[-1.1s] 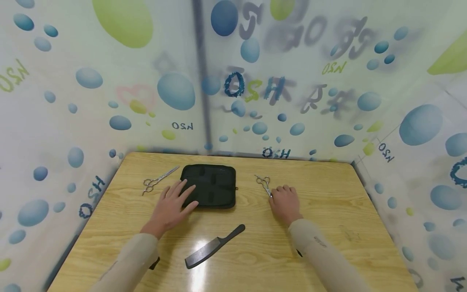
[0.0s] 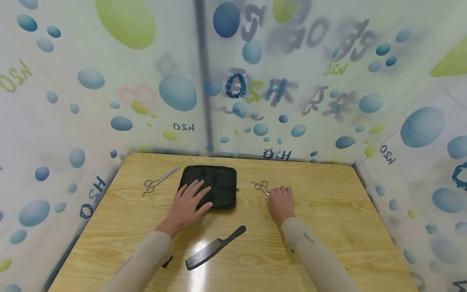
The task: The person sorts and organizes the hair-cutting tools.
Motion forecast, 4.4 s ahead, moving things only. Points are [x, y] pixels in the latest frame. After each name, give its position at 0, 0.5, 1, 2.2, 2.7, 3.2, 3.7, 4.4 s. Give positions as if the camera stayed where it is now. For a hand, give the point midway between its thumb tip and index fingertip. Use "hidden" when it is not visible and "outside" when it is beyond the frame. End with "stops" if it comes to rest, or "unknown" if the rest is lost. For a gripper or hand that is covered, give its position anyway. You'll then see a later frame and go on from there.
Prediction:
silver thinning shears: [266, 191] [261, 193] [239, 194] [229, 198] [210, 188] [197, 185] [193, 183] [193, 182]
black zippered tool case: [207, 187] [207, 187] [207, 187] [207, 187] [207, 187] [207, 186] [208, 188] [223, 192]
left hand: [207, 196] [210, 196] [219, 193] [224, 197] [202, 188] [189, 186] [184, 185] [185, 184]
right hand: [269, 199] [264, 199] [244, 197] [230, 194] [243, 183] [223, 186] [221, 193] [239, 195]

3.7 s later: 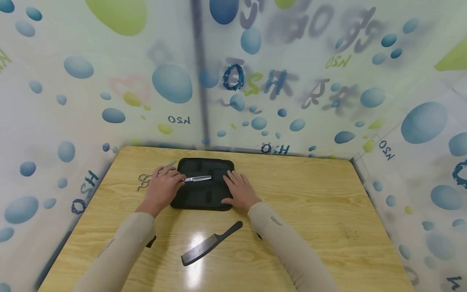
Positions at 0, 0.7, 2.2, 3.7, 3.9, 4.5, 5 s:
silver thinning shears: [189, 179] [189, 177] [205, 176] [212, 178] [212, 178] [217, 179] [222, 180]
black zippered tool case: [204, 184] [219, 188] [233, 193] hidden [238, 197] stops
left hand: [180, 180] [181, 179] [198, 178] [206, 179] [207, 179] [211, 179] [215, 180]
right hand: [218, 189] [236, 191] [250, 197] unknown

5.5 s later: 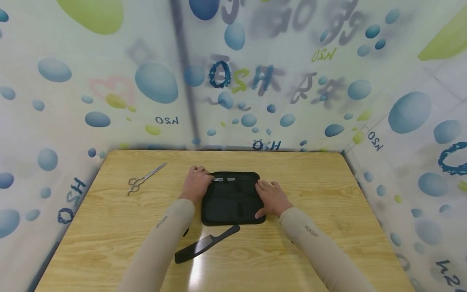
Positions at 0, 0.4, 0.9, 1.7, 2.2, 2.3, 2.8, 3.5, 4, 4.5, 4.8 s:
silver thinning shears: [216, 179] [217, 180] [215, 180] [217, 181] [218, 180] [218, 180] [219, 179] [221, 180] [226, 179] stops

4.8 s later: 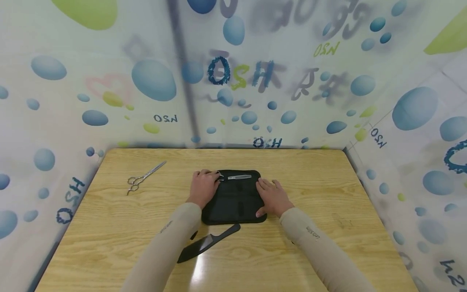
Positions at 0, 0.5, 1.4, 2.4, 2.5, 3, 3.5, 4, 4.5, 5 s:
silver pointed hair scissors: [144, 177] [144, 177] [144, 177] [151, 172] [153, 171] [150, 174] [155, 181] [157, 182] [167, 174] [187, 172]
left hand: [216, 178] [217, 178] [204, 181] [152, 173] [149, 173] [143, 179] [149, 183] [150, 186] [161, 177] [183, 172]

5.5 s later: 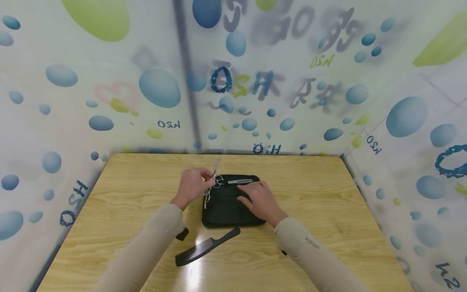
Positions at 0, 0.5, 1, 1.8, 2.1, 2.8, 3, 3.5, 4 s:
silver pointed hair scissors: [212, 180] [230, 185] [238, 187] [246, 192] [251, 190] [258, 191] [261, 191] stops
left hand: [210, 179] [227, 181] [234, 182] [225, 186] [210, 189] [202, 199] [203, 204] [205, 209] [204, 208]
right hand: [234, 193] [229, 192] [232, 193] [241, 194] [248, 193] [256, 194] [259, 195] [262, 195] [264, 195]

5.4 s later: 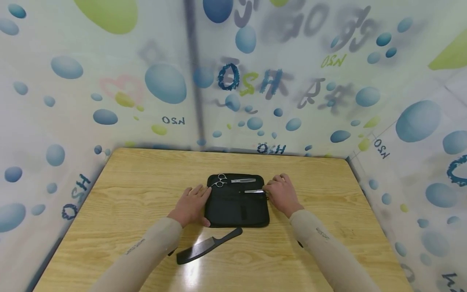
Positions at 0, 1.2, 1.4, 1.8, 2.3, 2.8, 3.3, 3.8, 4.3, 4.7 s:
silver pointed hair scissors: [261, 191] [253, 191] [251, 191] [247, 192] [249, 191] [249, 191] [247, 190] [245, 190] [242, 191] [241, 191]
right hand: [262, 191] [255, 189] [251, 190] [248, 190] [257, 186] [260, 190] [256, 188] [255, 188] [251, 189] [250, 189]

